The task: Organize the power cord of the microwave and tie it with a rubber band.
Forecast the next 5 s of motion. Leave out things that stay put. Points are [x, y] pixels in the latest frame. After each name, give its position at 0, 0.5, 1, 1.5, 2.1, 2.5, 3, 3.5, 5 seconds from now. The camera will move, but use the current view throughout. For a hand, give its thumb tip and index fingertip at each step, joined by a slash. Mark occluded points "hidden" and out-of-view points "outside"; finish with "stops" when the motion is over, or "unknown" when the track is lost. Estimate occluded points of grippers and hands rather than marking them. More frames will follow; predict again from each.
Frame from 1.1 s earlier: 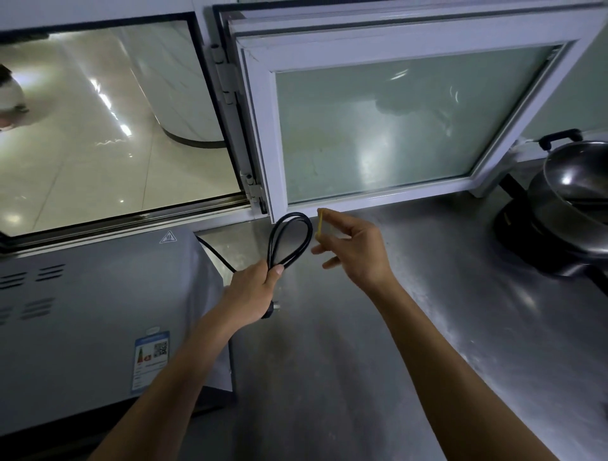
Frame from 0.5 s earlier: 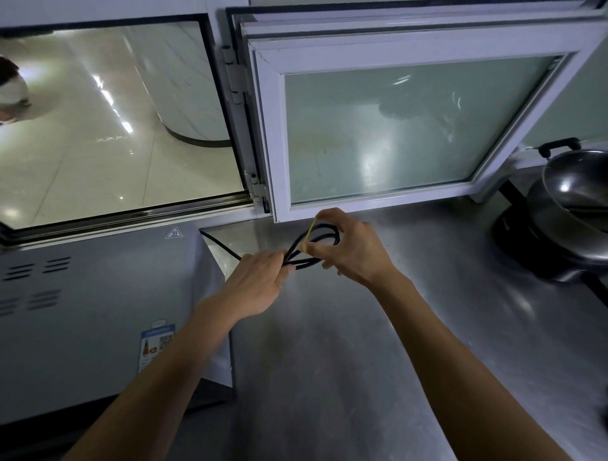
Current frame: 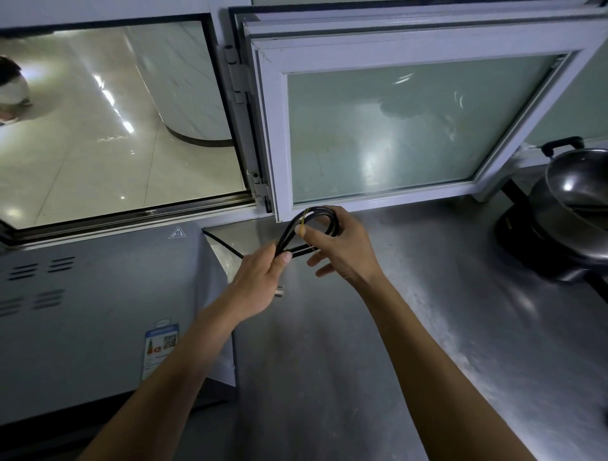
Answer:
black power cord: [295, 239] [296, 232] [284, 224] [291, 241] [299, 246] [323, 244] [289, 232] [285, 230] [300, 248]
yellow rubber band: [303, 224] [291, 235] [280, 230] [292, 247] [298, 248] [293, 247] [289, 246] [285, 255] [302, 254]
left hand: [287, 251]/[288, 260] [286, 247]/[293, 239] [274, 241]/[272, 258] [284, 249]/[282, 263] [289, 255]/[288, 264] [283, 269]/[287, 274] [282, 244]/[281, 255] [276, 247]/[281, 259] [287, 262]/[286, 273]
right hand: [298, 227]/[313, 216] [286, 232]/[290, 239] [302, 267]/[291, 273] [310, 285]/[292, 286] [310, 272]/[297, 281] [308, 267]/[290, 273] [316, 280]/[298, 283] [297, 300]/[292, 291] [340, 235]/[328, 238]

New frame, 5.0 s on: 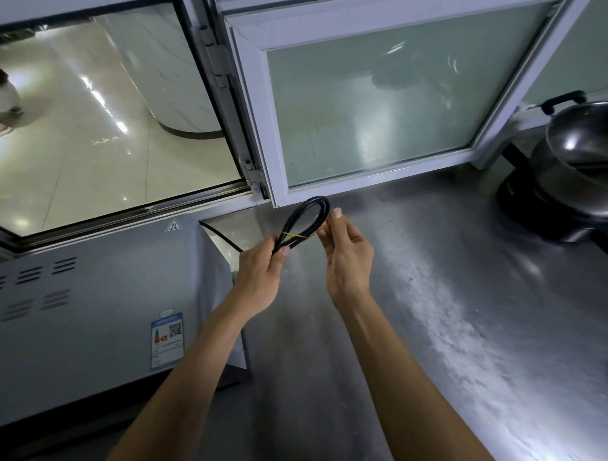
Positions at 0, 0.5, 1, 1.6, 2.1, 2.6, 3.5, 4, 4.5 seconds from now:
black power cord: [295, 230] [309, 253] [306, 266] [304, 265] [303, 240] [301, 230] [305, 259] [291, 246] [287, 256]
yellow rubber band: [297, 236] [317, 251] [314, 255] [310, 259] [300, 246] [293, 240] [297, 261] [283, 248] hidden
left hand: [284, 245]/[284, 255] [292, 259]/[290, 263] [298, 269]/[295, 266] [297, 267]/[291, 266] [290, 251]/[285, 265] [288, 247]/[286, 256] [288, 272]/[292, 261] [275, 256]/[277, 247] [275, 260]/[275, 253]
right hand: [334, 213]/[322, 217] [340, 219]/[330, 231] [306, 243]/[324, 260] [310, 248]/[313, 257] [332, 249]/[338, 234] [300, 248]/[298, 243] [332, 250]/[335, 246] [313, 248]/[313, 242] [309, 254]/[308, 249]

